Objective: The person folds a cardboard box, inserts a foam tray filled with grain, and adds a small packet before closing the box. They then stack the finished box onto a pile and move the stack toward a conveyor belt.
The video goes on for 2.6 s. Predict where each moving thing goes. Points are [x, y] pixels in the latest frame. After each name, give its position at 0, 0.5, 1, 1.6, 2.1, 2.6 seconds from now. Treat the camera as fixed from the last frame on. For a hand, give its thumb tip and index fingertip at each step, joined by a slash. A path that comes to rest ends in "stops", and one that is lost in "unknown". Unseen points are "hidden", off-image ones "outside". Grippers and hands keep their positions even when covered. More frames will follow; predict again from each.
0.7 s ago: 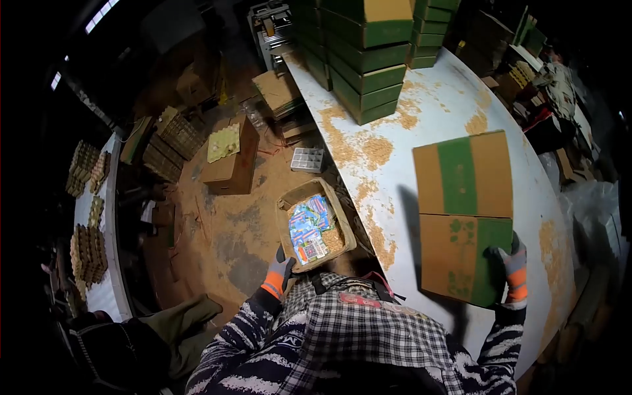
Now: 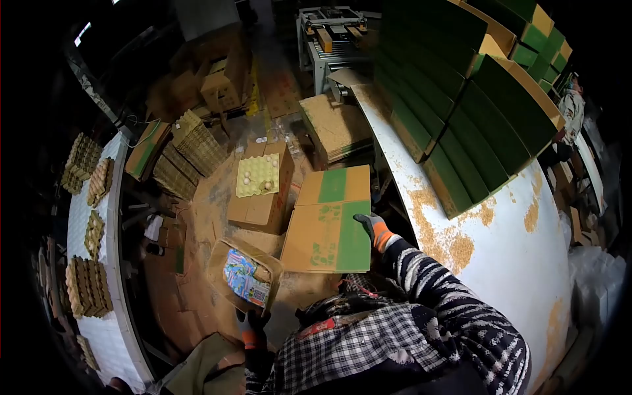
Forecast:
flattened brown and green cardboard box: [329, 217] [315, 133] [321, 106] [308, 94] stops
tan basket of colorful packets: [245, 276] [229, 181] [266, 122] [270, 118] [288, 105] [342, 131]
small plain cardboard sheet: [348, 77] [348, 77] [348, 77] [318, 75] [329, 102] [329, 102]
left hand: [258, 313]/[256, 313] [241, 214]/[236, 214] [251, 135]/[248, 134] [253, 124]/[251, 122] [272, 116]/[269, 114] [276, 122]/[273, 125]
right hand: [357, 217]/[354, 213] [334, 134]/[332, 139] [334, 111]/[347, 106] [319, 82]/[315, 77] [308, 102]/[315, 106] [356, 136]/[359, 137]

